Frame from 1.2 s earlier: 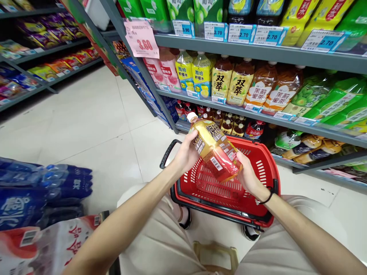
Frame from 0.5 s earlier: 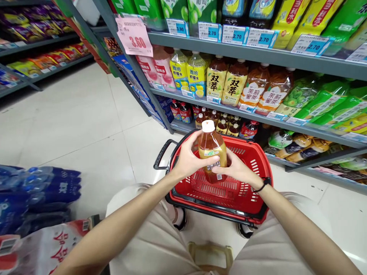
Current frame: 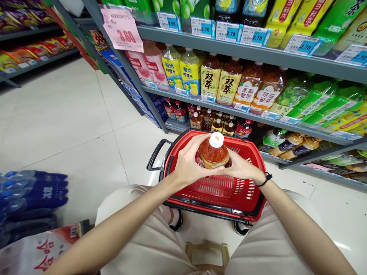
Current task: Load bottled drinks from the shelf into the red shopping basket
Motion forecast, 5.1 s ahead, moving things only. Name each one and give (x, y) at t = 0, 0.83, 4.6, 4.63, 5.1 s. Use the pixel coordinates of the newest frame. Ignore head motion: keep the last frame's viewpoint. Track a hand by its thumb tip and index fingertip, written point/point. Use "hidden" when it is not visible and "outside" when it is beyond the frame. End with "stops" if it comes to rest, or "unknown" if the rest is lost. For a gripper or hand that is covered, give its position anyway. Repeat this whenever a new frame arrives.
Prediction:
amber energy drink bottle with white cap: (214, 153) (221, 181) (230, 180) stops
left hand: (224, 167)/(213, 136) (235, 203)/(226, 161) (202, 117)/(197, 116) (202, 117)/(198, 116) (196, 119)/(193, 117)
right hand: (213, 173)/(209, 151) (241, 203)/(213, 184) (231, 169)/(226, 166) (231, 170)/(226, 167) (231, 164)/(227, 163)

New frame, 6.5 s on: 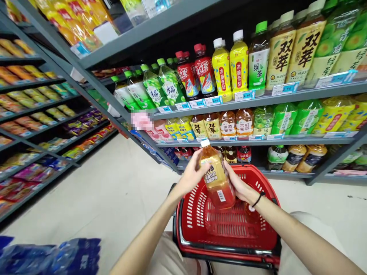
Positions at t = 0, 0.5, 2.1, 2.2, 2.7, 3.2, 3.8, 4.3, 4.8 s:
amber energy drink bottle with white cap: (216, 176) (198, 184) (200, 193) (201, 194) (207, 190) (217, 182) (214, 178) (213, 179) (220, 177)
left hand: (213, 163)/(208, 150) (186, 176)/(200, 165) (189, 177)/(209, 174) (189, 177)/(209, 174) (203, 174)/(202, 167) (218, 196)/(202, 162) (215, 184)/(201, 160) (222, 201)/(198, 164) (226, 213)/(212, 182)
right hand: (222, 161)/(209, 170) (200, 192)/(203, 186) (200, 200)/(202, 196) (201, 199)/(203, 196) (213, 176)/(207, 179) (222, 168)/(212, 178) (222, 170)/(209, 176) (222, 164)/(209, 170) (230, 159)/(213, 164)

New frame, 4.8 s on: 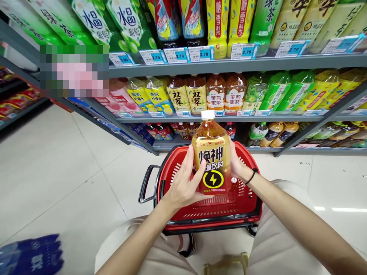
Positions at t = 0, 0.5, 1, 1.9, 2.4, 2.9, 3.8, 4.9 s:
amber energy drink bottle with white cap: (212, 155) (213, 157) (211, 157) (203, 153) (188, 165) (173, 164) (189, 161) (178, 176)
left hand: (218, 194)/(206, 162) (218, 194)/(211, 163) (216, 191)/(207, 154) (188, 159)/(181, 141) (176, 151)/(182, 150) (150, 149)/(171, 151) (188, 164)/(182, 151) (138, 150)/(179, 146)
right hand: (222, 135)/(200, 141) (225, 135)/(202, 140) (223, 137)/(202, 144) (202, 154)/(196, 155) (201, 160)/(195, 161) (192, 173)/(175, 187) (208, 160)/(198, 166) (194, 186)/(192, 172)

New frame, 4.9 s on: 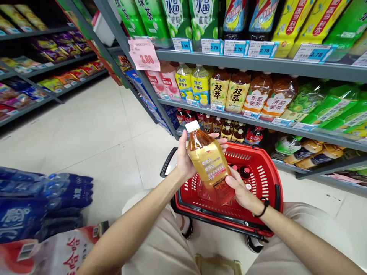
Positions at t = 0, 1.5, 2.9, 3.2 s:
amber energy drink bottle with white cap: (210, 163) (228, 162) (221, 159) (225, 181)
left hand: (188, 129)/(217, 136) (209, 139)/(218, 139) (207, 139)/(211, 144) (224, 166)/(220, 170)
right hand: (224, 177)/(219, 165) (244, 160)/(206, 180) (247, 154)/(245, 156) (260, 166)/(260, 165)

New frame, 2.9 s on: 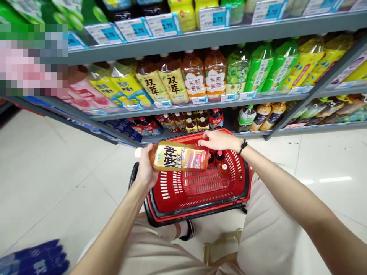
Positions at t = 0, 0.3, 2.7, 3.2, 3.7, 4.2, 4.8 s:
amber energy drink bottle with white cap: (178, 157) (200, 173) (214, 165) (214, 165) hidden hidden hidden
amber energy drink bottle with white cap: (180, 122) (180, 122) (180, 122) (170, 126) (156, 132) (115, 150) (174, 156)
left hand: (153, 144)/(165, 146) (195, 159)/(193, 164) unknown
right hand: (201, 141)/(204, 143) (218, 147)/(221, 145) (199, 179)/(198, 173) (201, 178)/(200, 173) (203, 175)/(201, 175) (174, 176)/(172, 152) (172, 162)/(174, 155)

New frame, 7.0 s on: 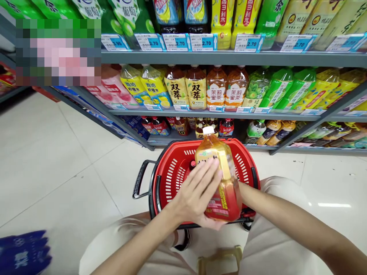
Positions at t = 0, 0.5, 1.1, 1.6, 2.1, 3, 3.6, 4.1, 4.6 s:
amber energy drink bottle with white cap: (218, 176) (209, 161) (200, 152) (189, 150) (182, 153) (201, 149) (211, 152) (218, 154) (217, 156)
left hand: (228, 225)/(222, 173) (207, 195)/(204, 153) (187, 161)/(186, 146) (183, 155)/(179, 141) (174, 157)/(183, 147) (199, 170)/(186, 139) (207, 189)/(210, 161) (220, 204)/(222, 185) (220, 198)/(219, 176)

